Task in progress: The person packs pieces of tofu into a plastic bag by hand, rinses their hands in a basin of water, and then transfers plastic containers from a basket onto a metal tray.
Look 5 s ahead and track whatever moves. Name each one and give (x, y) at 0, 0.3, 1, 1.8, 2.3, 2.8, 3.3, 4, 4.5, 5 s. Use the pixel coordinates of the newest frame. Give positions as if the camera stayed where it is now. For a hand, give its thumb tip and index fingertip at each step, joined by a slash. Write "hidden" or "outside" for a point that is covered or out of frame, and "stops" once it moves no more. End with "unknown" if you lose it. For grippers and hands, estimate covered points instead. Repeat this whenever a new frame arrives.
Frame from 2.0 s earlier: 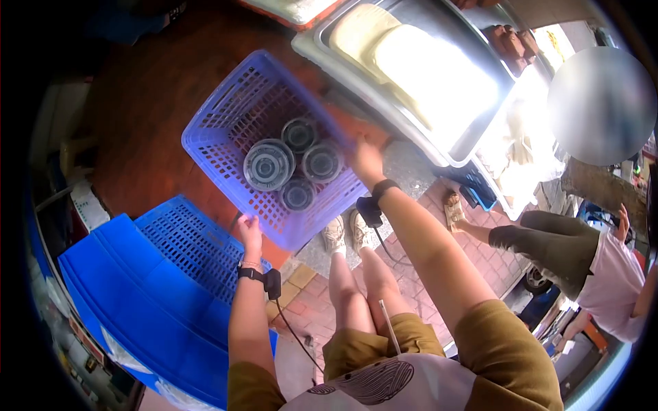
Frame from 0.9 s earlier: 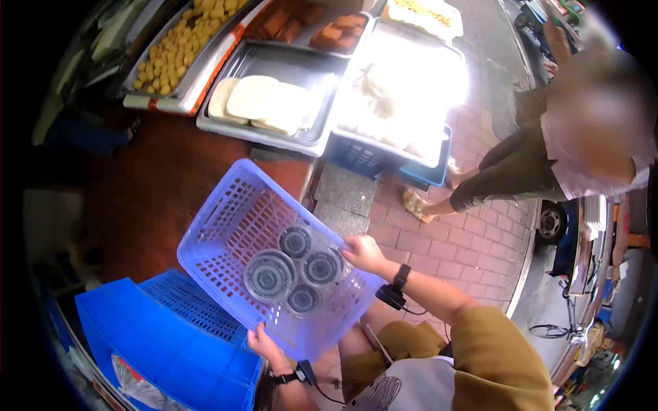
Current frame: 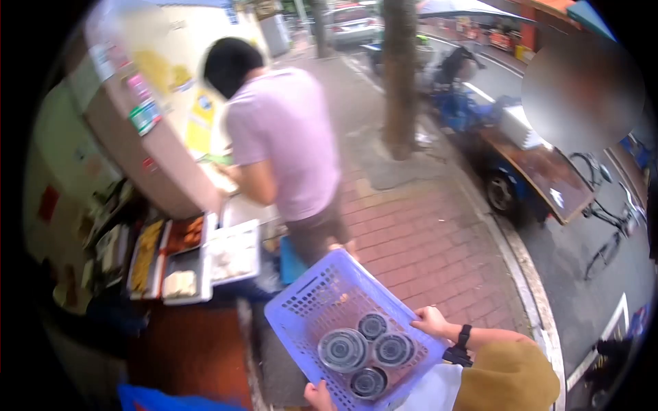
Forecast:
purple plastic basket: (355, 334) (435, 252) (407, 124) (303, 115) (264, 120) (247, 133) (245, 142) stops
medium round black container with clear lid: (342, 349) (342, 349) (342, 349) (342, 349) (342, 349) (342, 349) (342, 349) (342, 349) (241, 144) (236, 123)
left hand: (323, 379)/(320, 386) (401, 274)/(398, 279) (376, 124)/(372, 127) (286, 120)/(285, 121) (255, 123)/(256, 123) (240, 134)/(242, 134) (241, 140)/(243, 140) (238, 132)/(235, 136) (240, 143)/(241, 150) (234, 123)/(231, 125)
right hand: (412, 321)/(412, 317) (490, 246)/(490, 246) (440, 123)/(439, 123) (324, 94)/(323, 94) (276, 97)/(276, 98) (254, 111)/(256, 111) (251, 120)/(253, 119) (235, 127)/(234, 129) (239, 142)/(240, 144) (240, 123)/(240, 129)

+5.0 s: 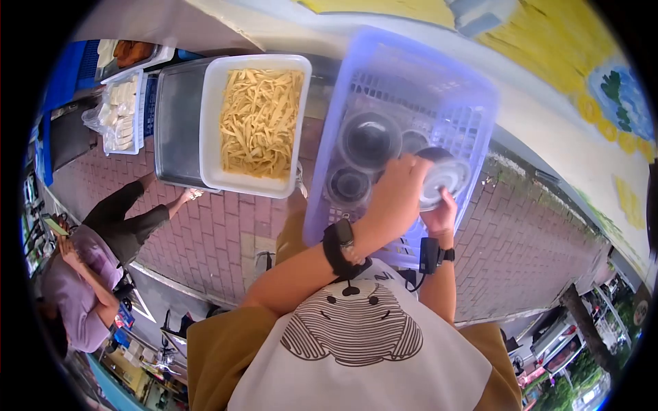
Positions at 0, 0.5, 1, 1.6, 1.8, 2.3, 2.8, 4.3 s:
medium round black container with clear lid: (440, 179) (396, 136) (398, 139) (460, 142) (469, 145) (323, 202) (235, 170) (170, 89)
large round black container with clear lid: (370, 141) (362, 139) (374, 136) (385, 149) (320, 165) (155, 134) (161, 94) (159, 91)
left hand: (418, 181)/(423, 159) (356, 140)/(341, 144) (370, 142)/(360, 132) (378, 168)/(360, 135) (290, 183)/(279, 152) (152, 152)/(148, 152) (160, 107)/(158, 110) (151, 101)/(154, 101)
right hand: (443, 185)/(430, 168) (432, 136)/(424, 129) (419, 125)/(410, 121) (462, 146)/(448, 130) (473, 154)/(459, 126) (237, 192)/(237, 165) (174, 154)/(181, 150) (181, 140)/(183, 138)

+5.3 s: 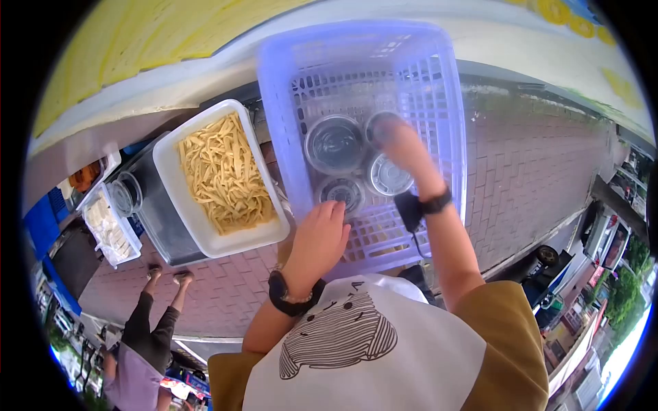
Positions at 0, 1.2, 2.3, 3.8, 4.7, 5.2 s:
large round black container with clear lid: (335, 145) (363, 125) (229, 249) (212, 244) (158, 236) (154, 221)
medium round black container with clear lid: (340, 195) (340, 195) (340, 195) (328, 176) (435, 164) (177, 256)
left hand: (346, 224)/(345, 204) (344, 209)/(315, 172) (227, 281)/(225, 251) (222, 273)/(219, 248) (172, 256)/(169, 237) (164, 235)/(162, 225)
right hand: (380, 135)/(381, 120) (392, 130)/(385, 103) (326, 184)/(327, 173) (330, 173)/(323, 153) (460, 185)/(444, 157) (167, 250)/(179, 235)

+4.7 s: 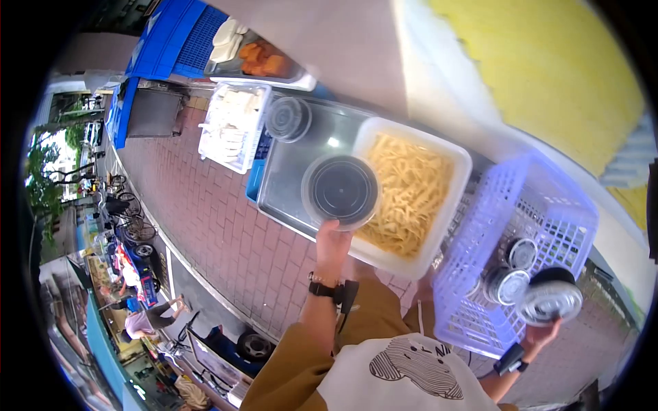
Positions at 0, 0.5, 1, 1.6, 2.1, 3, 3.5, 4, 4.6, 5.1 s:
medium round black container with clear lid: (288, 118) (288, 118) (288, 118) (286, 121) (271, 199) (262, 190) (262, 190) (262, 190) (270, 195) (262, 203)
large round black container with clear lid: (340, 192) (302, 167) (286, 168) (286, 168) (286, 168) (279, 147) (271, 116) (283, 122) (274, 135) (274, 135)
medium round black container with clear lid: (549, 298) (302, 207) (254, 151) (272, 139) (270, 142) (261, 140) (247, 110) (274, 122) (269, 162) (260, 174)
left hand: (334, 219)/(339, 200) (298, 185)/(301, 176) (296, 184)/(293, 174) (271, 129)/(277, 130) (261, 206)/(266, 204) (273, 147)/(272, 148) (264, 126)/(267, 130) (283, 135)/(279, 138) (267, 191)/(264, 193) (259, 213)/(262, 213)
right hand: (557, 318)/(555, 296) (365, 218)/(365, 211) (304, 150)/(304, 152) (321, 142)/(320, 145) (316, 149)/(316, 150) (305, 147)/(310, 145) (287, 104)/(291, 104) (313, 116)/(313, 117) (308, 162)/(316, 161) (295, 182)/(304, 183)

